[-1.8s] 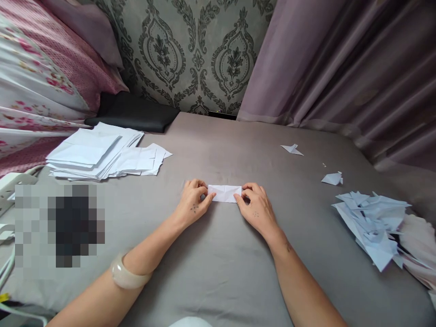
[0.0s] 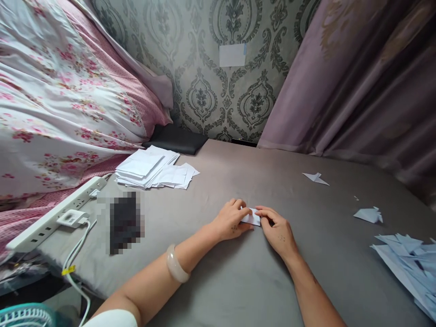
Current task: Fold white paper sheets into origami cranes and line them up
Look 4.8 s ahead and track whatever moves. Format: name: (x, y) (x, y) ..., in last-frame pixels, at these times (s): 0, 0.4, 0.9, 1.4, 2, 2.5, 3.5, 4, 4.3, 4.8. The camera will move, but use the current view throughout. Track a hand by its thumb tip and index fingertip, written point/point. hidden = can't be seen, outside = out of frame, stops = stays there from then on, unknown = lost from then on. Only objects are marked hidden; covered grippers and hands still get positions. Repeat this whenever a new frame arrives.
small white square paper sheet: (251, 217) (254, 209) (248, 212) (247, 214) (248, 211) (247, 210) stops
left hand: (253, 227)/(252, 216) (250, 208)/(249, 210) (247, 207)/(244, 204) (242, 208)/(242, 205) (241, 211)/(240, 215) (240, 212)/(239, 212) (243, 219)/(240, 219) (238, 214)/(238, 216) (238, 211)/(236, 216) (237, 211)/(234, 213)
right hand: (264, 217)/(255, 216) (270, 206)/(270, 202) (254, 212)/(260, 204) (258, 221)/(247, 213) (253, 214)/(253, 221) (251, 215)/(255, 218) (252, 220)/(244, 218) (254, 215)/(252, 216) stops

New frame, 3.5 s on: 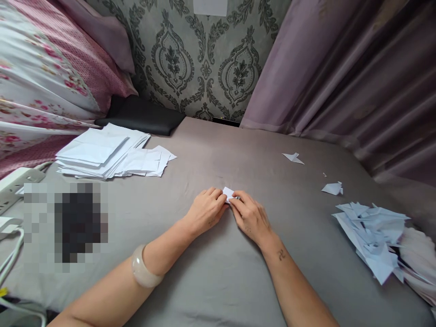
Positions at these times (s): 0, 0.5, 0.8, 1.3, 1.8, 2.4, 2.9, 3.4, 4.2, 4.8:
left hand: (225, 204)/(222, 204) (220, 199)/(220, 201) (221, 197)/(219, 201) (219, 197)/(216, 198) (218, 197)/(217, 198) (227, 205)/(228, 208) (228, 200)/(228, 191) (229, 201)/(230, 192) (236, 200)/(227, 184) (222, 183)/(217, 177)
right hand: (234, 205)/(226, 203) (236, 199)/(234, 200) (235, 197)/(235, 200) (235, 197)/(237, 199) (241, 196)/(239, 199) (234, 206)/(235, 196) (236, 202)/(237, 192) (239, 199)/(236, 193) (241, 196)/(239, 194) (240, 199)/(234, 195)

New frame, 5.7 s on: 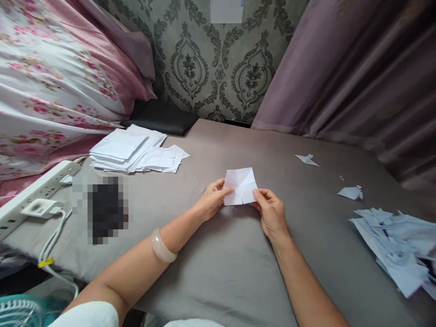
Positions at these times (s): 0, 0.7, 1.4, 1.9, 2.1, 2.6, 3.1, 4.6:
left hand: (238, 188)/(237, 184) (239, 190)/(234, 186) (228, 185)/(226, 175) (240, 208)/(239, 204) (239, 204)/(238, 204) (230, 207)/(237, 203) (231, 200)/(230, 200) (243, 192)/(237, 192)
right hand: (253, 190)/(255, 194) (253, 193)/(255, 189) (257, 203)/(248, 194) (252, 205)/(249, 205) (252, 202)/(251, 206) (252, 200)/(251, 200) (250, 208)/(237, 202) (253, 208)/(245, 198)

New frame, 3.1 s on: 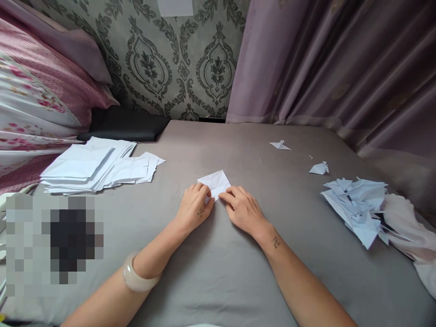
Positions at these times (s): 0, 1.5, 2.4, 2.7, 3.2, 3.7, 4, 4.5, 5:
left hand: (212, 198)/(210, 198) (220, 188)/(216, 189) (220, 198)/(225, 196) (219, 197)/(225, 199) (218, 201)/(228, 198) (227, 206)/(229, 196) (223, 204)/(226, 199) (212, 190)/(212, 178) (213, 200)/(218, 202)
right hand: (230, 202)/(218, 199) (233, 201)/(224, 193) (233, 196)/(227, 189) (235, 193)/(226, 191) (235, 193)/(229, 193) (235, 193)/(233, 190) (231, 193)/(231, 186) (233, 188)/(227, 188) (233, 196)/(230, 198)

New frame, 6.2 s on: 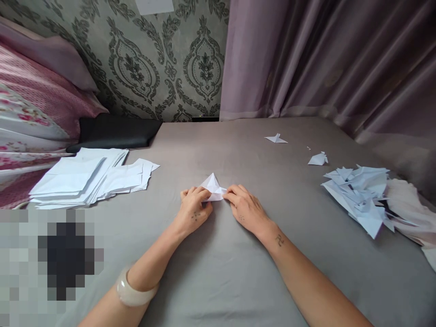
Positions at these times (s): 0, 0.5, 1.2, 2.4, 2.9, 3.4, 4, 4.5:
left hand: (207, 203)/(211, 203) (217, 196)/(216, 192) (217, 204)/(227, 199) (215, 202)/(222, 201) (208, 200)/(215, 202) (219, 203)/(216, 206) (204, 203)/(215, 190) (214, 196)/(208, 189)
right hand: (230, 198)/(221, 200) (236, 202)/(223, 205) (242, 203)/(229, 206) (230, 196)/(230, 195) (233, 193)/(228, 195) (232, 199)/(231, 202) (231, 199)/(225, 202) (236, 205)/(224, 205)

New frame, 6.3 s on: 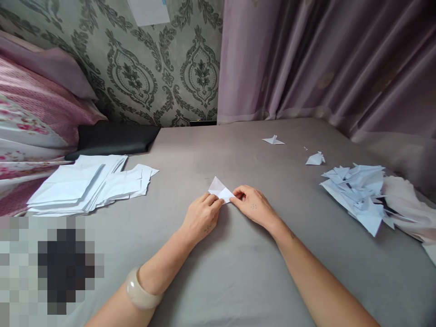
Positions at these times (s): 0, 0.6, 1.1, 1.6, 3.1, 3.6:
left hand: (217, 206)/(225, 203) (212, 203)/(217, 205) (218, 200)/(219, 202) (204, 204)/(210, 183) (229, 215)/(230, 204) (220, 206)/(221, 207)
right hand: (233, 198)/(233, 199) (234, 198)/(232, 202) (231, 198)/(231, 201) (234, 205)/(225, 209) unknown

